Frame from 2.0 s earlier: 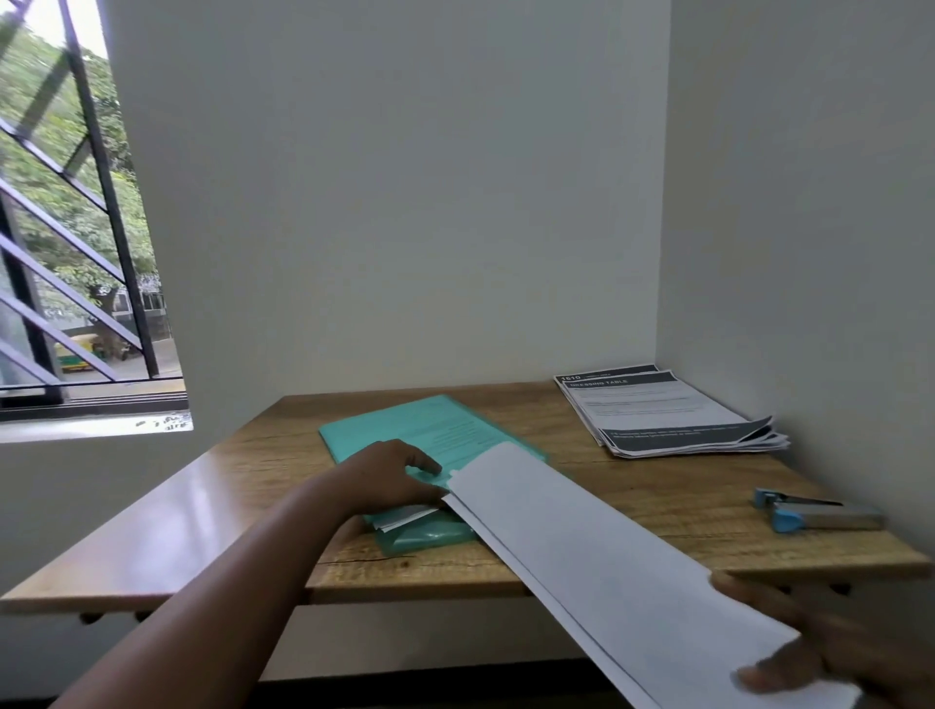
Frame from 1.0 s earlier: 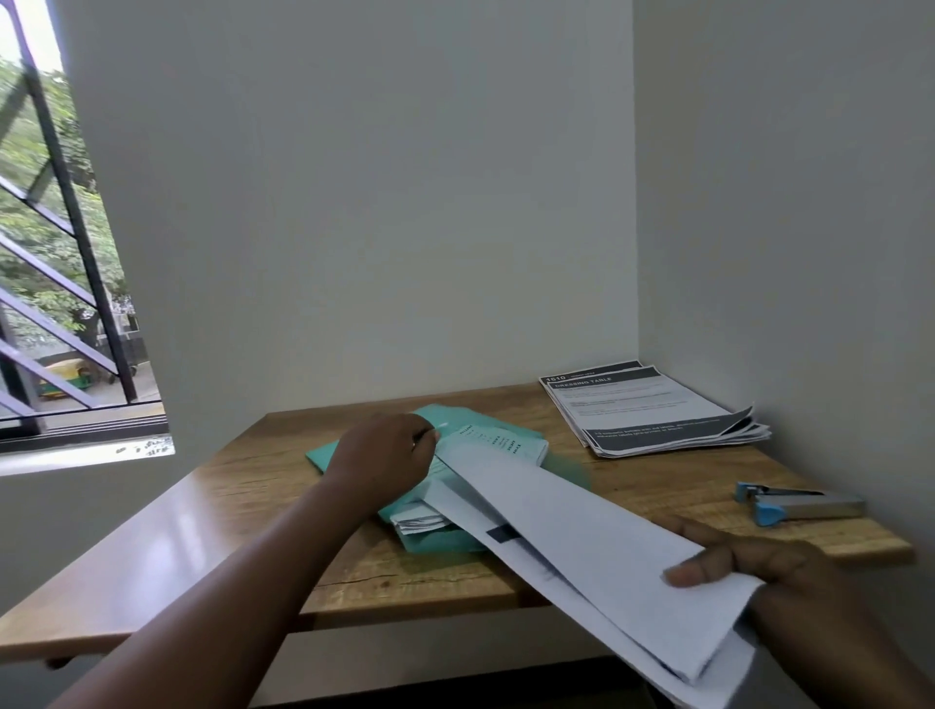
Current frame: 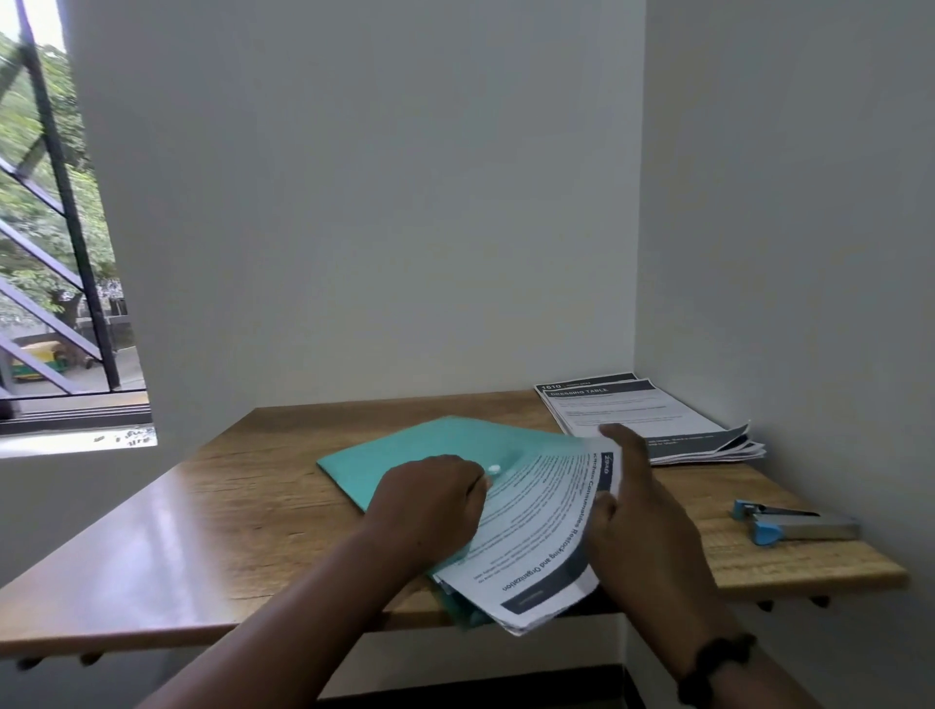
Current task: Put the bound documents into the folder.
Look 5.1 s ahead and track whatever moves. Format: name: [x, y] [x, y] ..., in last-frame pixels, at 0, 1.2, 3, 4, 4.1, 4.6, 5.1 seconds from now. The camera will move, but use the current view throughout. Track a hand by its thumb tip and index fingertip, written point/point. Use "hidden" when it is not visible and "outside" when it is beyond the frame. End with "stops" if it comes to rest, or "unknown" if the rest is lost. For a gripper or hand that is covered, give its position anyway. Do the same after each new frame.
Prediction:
teal plastic folder: [446, 465] [426, 485] hidden hidden hidden [443, 491] [428, 484]
stapled document with narrow dark heading: [526, 526] [449, 509] hidden hidden hidden [465, 531] [441, 514]
left hand: [491, 469]/[480, 475] [470, 519]/[453, 462] unknown
right hand: [601, 493]/[596, 417] [521, 510]/[539, 484] unknown

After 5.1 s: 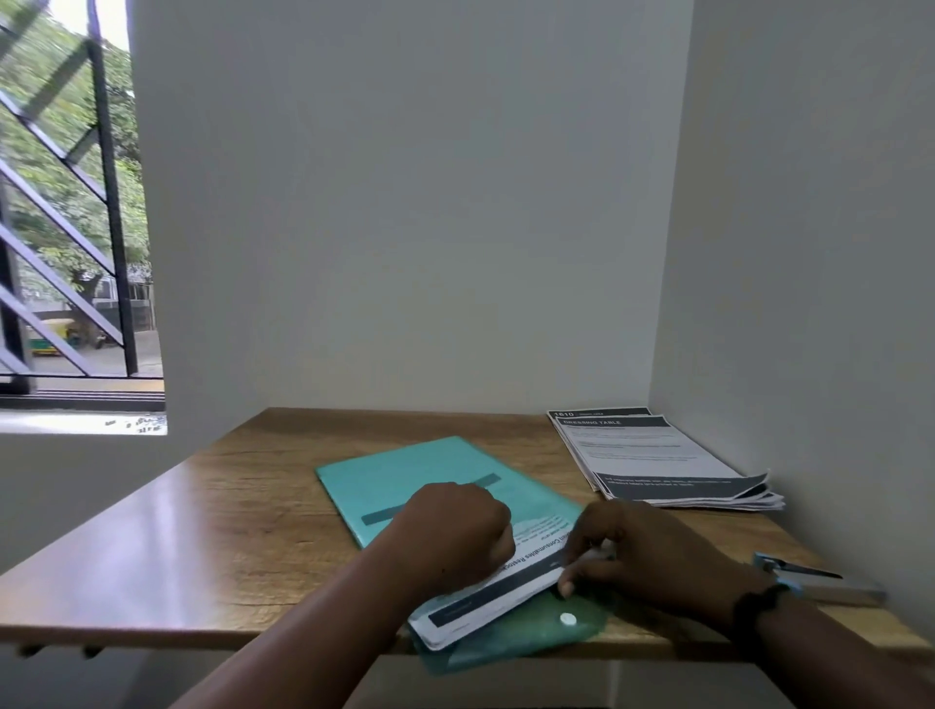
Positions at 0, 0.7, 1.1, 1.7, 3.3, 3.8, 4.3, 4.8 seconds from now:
teal plastic folder: [446, 504] [425, 497] [442, 493] [407, 491] hidden hidden hidden [450, 517]
stapled document with narrow dark heading: [475, 541] [433, 476] [433, 476] [433, 476] [433, 476] [433, 476] hidden hidden
stapled Dressing Table document: [650, 458] [650, 458] [655, 457] [553, 488] hidden hidden hidden [602, 568]
left hand: [503, 515]/[475, 532] [506, 522]/[483, 510] [567, 543]/[558, 525] [504, 458]/[475, 446] unknown
right hand: [554, 591]/[562, 559] [551, 493]/[571, 468] [617, 471]/[627, 482] [510, 537]/[486, 514] unknown

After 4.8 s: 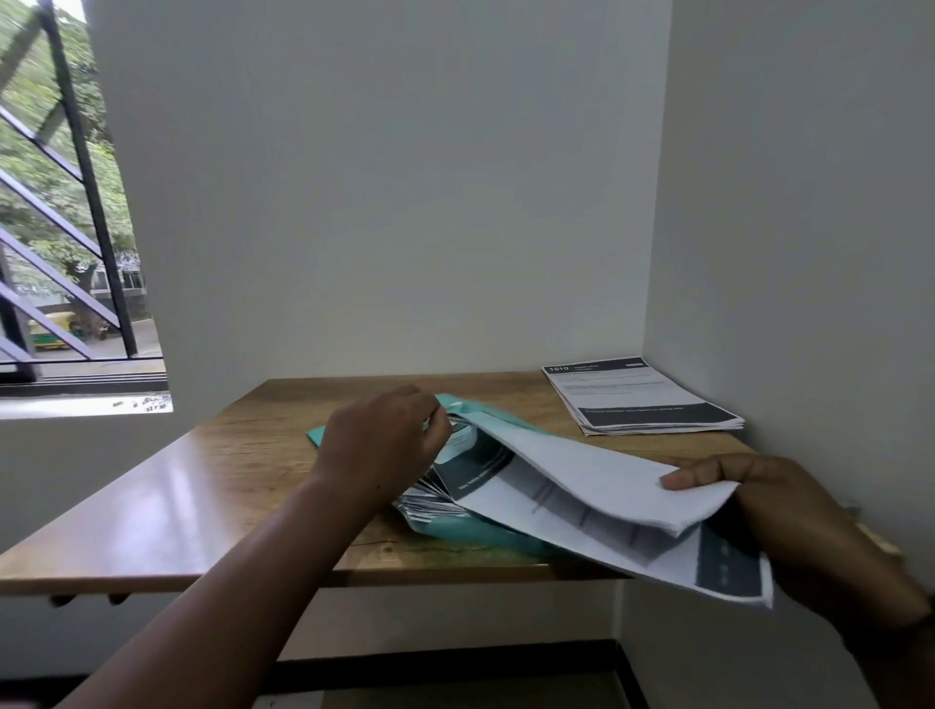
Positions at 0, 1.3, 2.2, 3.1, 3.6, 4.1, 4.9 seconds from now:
teal plastic folder: [438, 460] [421, 439] [418, 456] [409, 456] [419, 428] [415, 403] [426, 430]
stapled Dressing Table document: [592, 504] [508, 514] [492, 501] [434, 468] [407, 413] stops
stapled 1610 Dining Area document: [634, 395] [634, 395] [634, 395] [634, 395] [634, 395] [625, 389] [460, 375]
left hand: [442, 406]/[432, 421] [465, 421]/[458, 435] [481, 472]/[461, 493] [470, 460]/[460, 467] [512, 484]/[467, 439] [502, 443]/[474, 424] [431, 372]/[445, 391]
right hand: [669, 489]/[655, 480] [559, 488]/[522, 436] [627, 492]/[606, 486] [504, 484]/[506, 480] [571, 434]/[608, 405] [576, 419]/[605, 412] [444, 407]/[432, 396]

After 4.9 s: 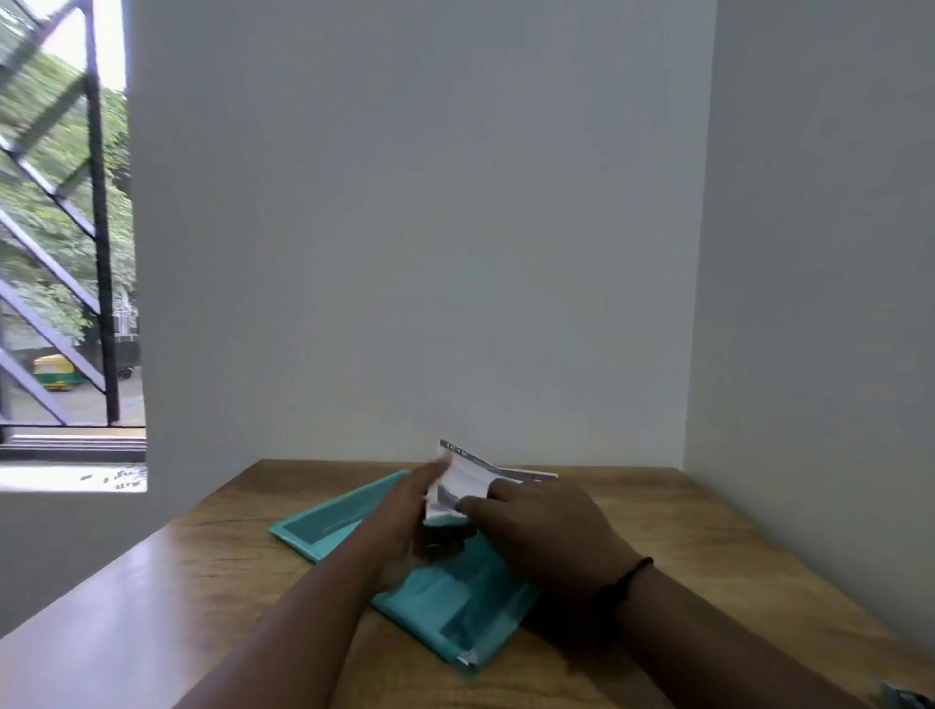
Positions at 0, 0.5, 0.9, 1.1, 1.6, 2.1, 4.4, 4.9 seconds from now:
teal plastic folder: [416, 570] [416, 570] [416, 570] [416, 570] [416, 570] [416, 570] [281, 542] [309, 532]
stapled 1610 Dining Area document: [489, 485] [543, 523] [509, 554] [510, 465] [512, 494] [513, 449] hidden [532, 538]
left hand: [454, 480]/[470, 503] [438, 530]/[471, 499] [414, 445]/[429, 460] [348, 396]/[409, 438] [416, 463]/[422, 479] [405, 460]/[406, 445] [365, 510]/[360, 510] [359, 466]/[363, 476]
right hand: [473, 534]/[456, 516] [575, 447]/[608, 385] [598, 521]/[573, 507] [591, 470]/[575, 453] [593, 494]/[566, 475] [608, 462]/[576, 455] unknown

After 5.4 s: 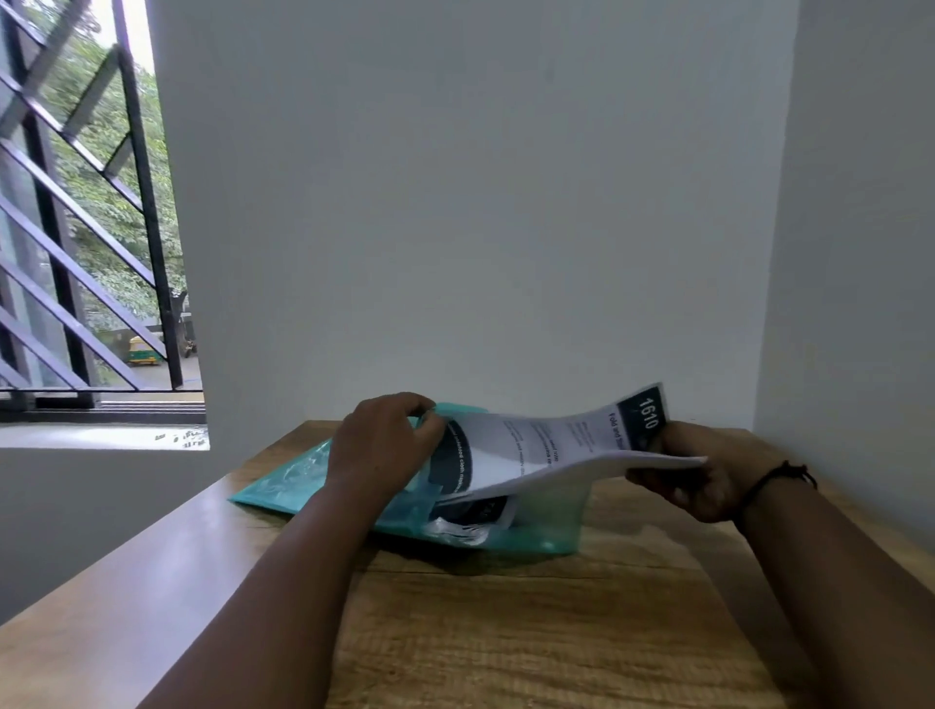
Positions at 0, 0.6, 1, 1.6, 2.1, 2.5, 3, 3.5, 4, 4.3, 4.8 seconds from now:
teal plastic folder: [387, 485] [374, 479] [356, 473] [370, 488] [385, 495] [384, 503] [397, 501] [407, 517] [420, 509] [464, 498] [502, 517]
stapled 1610 Dining Area document: [548, 453] [551, 475] [559, 471] [528, 499] [492, 518] [467, 519] [434, 511] [419, 518] [421, 508] hidden hidden
left hand: [436, 413]/[437, 407] [440, 412]/[442, 404] [454, 415]/[447, 400] [479, 470]/[467, 478] [506, 451]/[496, 470] [510, 453]/[495, 479] [523, 449]/[504, 477] [547, 470]/[525, 489] [536, 487]/[515, 497] [536, 496]/[535, 498] [519, 473]/[500, 515]
right hand: [640, 454]/[619, 450] [597, 407]/[594, 432] [621, 430]/[623, 413] [609, 471]/[603, 466] [557, 465]/[562, 459] [569, 481]/[573, 478] [572, 489]/[568, 485] [563, 498]/[560, 498] [614, 493]/[561, 445] [571, 540]/[564, 518] [520, 518]/[519, 504]

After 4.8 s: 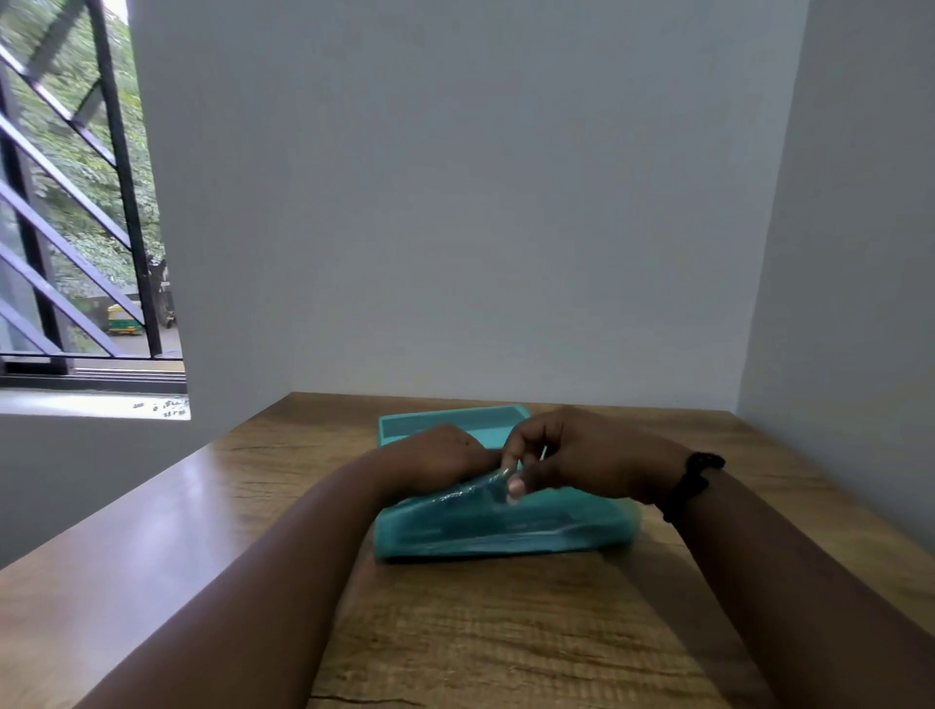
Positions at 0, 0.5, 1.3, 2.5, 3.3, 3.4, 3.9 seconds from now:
teal plastic folder: [489, 490] [464, 478] [460, 474] [402, 523] [413, 549] [416, 544] [431, 522]
stapled 1610 Dining Area document: hidden hidden hidden hidden [412, 550] [414, 545] [431, 522]
left hand: [506, 449]/[485, 490] [466, 485]/[429, 484] [462, 497]/[420, 499] [511, 580]/[455, 567] [445, 561]/[403, 486] [457, 544]/[398, 482] [357, 548]/[348, 490]
right hand: [506, 493]/[505, 479] [479, 494]/[473, 478] [470, 507]/[484, 490] [496, 522]/[531, 527] [478, 481]/[509, 420] [487, 468]/[512, 418] [547, 550]/[591, 505]

